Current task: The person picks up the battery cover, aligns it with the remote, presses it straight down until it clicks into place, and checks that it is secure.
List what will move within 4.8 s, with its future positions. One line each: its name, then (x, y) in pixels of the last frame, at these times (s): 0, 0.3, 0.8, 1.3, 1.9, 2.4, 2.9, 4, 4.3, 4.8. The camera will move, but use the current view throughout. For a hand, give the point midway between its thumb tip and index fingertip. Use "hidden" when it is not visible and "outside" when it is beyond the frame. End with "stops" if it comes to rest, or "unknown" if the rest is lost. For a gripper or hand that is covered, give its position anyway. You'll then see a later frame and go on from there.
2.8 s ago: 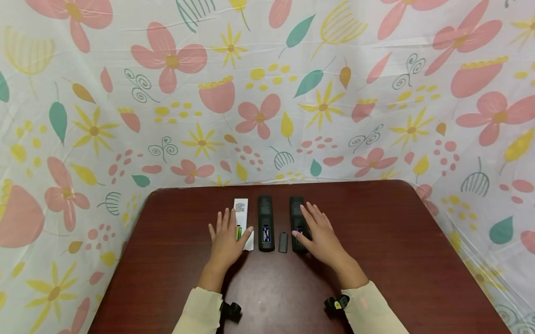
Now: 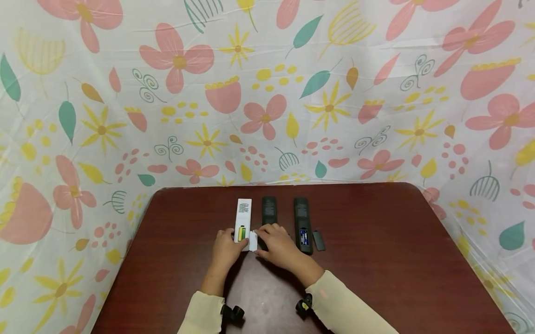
white remote control: (242, 224) (243, 223) (243, 224) (243, 224) (243, 224) (244, 223) (245, 222) (253, 219) (260, 219) (266, 219)
white battery cover: (253, 241) (253, 241) (253, 241) (253, 240) (253, 241) (253, 241) (253, 241) (257, 242) (264, 239) (273, 233)
left hand: (250, 236) (251, 238) (251, 239) (251, 239) (251, 238) (251, 238) (249, 237) (255, 233) (260, 231) (271, 231)
right hand: (263, 242) (262, 241) (260, 240) (259, 240) (259, 240) (258, 241) (258, 241) (262, 238) (270, 233) (281, 227)

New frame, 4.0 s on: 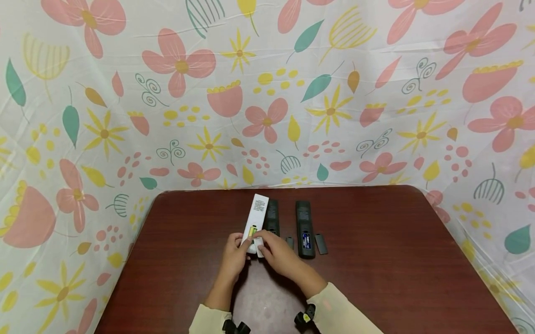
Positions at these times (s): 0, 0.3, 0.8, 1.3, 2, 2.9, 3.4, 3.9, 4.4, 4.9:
white remote control: (255, 223) (262, 222) (268, 222) stops
white battery cover: (259, 246) (266, 242) (275, 237) (279, 233) (276, 233) (272, 236) stops
left hand: (256, 236) (262, 235) (273, 235) (276, 237) stops
right hand: (263, 242) (272, 237) (283, 230) (286, 227) (284, 226) (279, 229) (280, 230) (279, 230) (279, 230) (287, 223)

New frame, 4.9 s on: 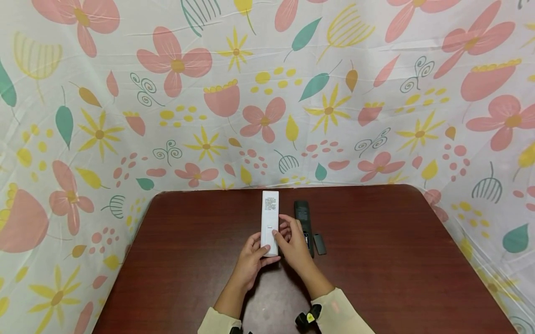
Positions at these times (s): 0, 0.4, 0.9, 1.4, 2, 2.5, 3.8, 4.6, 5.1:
white remote control: (270, 224) (271, 223) (273, 225) (273, 226) (273, 226) (272, 226) (266, 225) (258, 223) (253, 223)
white battery cover: (270, 238) (271, 239) (273, 241) (273, 241) (273, 241) (272, 241) (267, 241) (260, 239) (254, 237)
left hand: (277, 239) (278, 240) (280, 242) (281, 243) (281, 243) (280, 243) (273, 238) (265, 236) (260, 234)
right hand: (285, 223) (286, 221) (285, 221) (285, 222) (285, 222) (284, 223) (280, 225) (275, 231) (270, 233)

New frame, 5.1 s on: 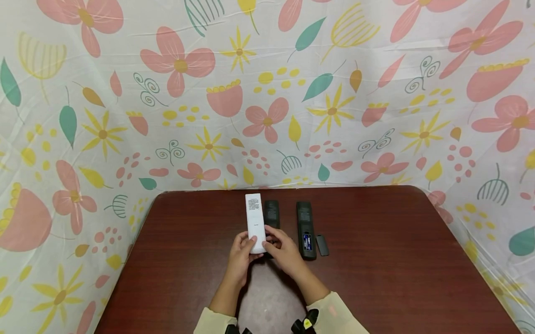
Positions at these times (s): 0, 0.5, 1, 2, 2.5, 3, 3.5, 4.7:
white battery cover: (257, 238) (253, 238) (250, 239) stops
left hand: (263, 235) (258, 234) (255, 234) (253, 238) stops
right hand: (272, 234) (267, 237) (262, 242) (260, 243) (258, 244) (257, 246) (257, 246) (263, 239)

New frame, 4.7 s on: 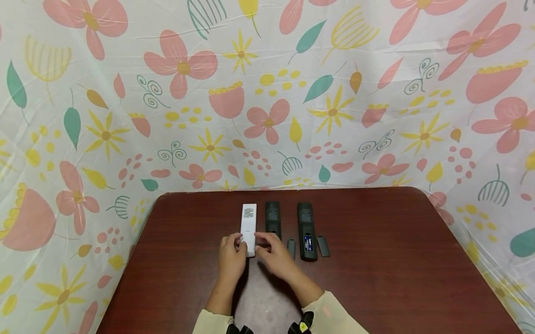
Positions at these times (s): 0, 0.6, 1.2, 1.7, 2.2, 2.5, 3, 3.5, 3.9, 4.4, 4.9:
left hand: (252, 239) (259, 240) (268, 241) (274, 243) (277, 244) stops
right hand: (264, 239) (272, 240) (282, 239) (289, 242) (295, 246) (296, 247) (293, 247) stops

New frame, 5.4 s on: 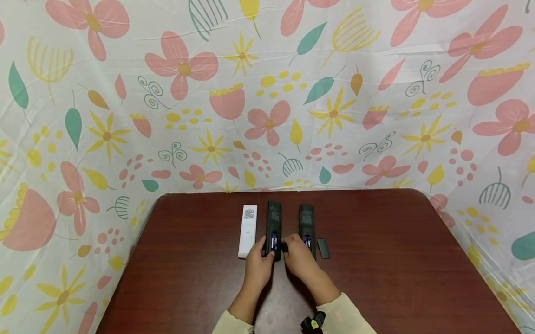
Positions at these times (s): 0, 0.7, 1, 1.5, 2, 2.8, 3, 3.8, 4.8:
black battery cover: (284, 248) (287, 244) (289, 240) (287, 238) (285, 236) (282, 236) (281, 237) stops
right hand: (292, 247) (295, 243) (296, 238) (294, 232) (293, 228) (290, 227) (289, 228) stops

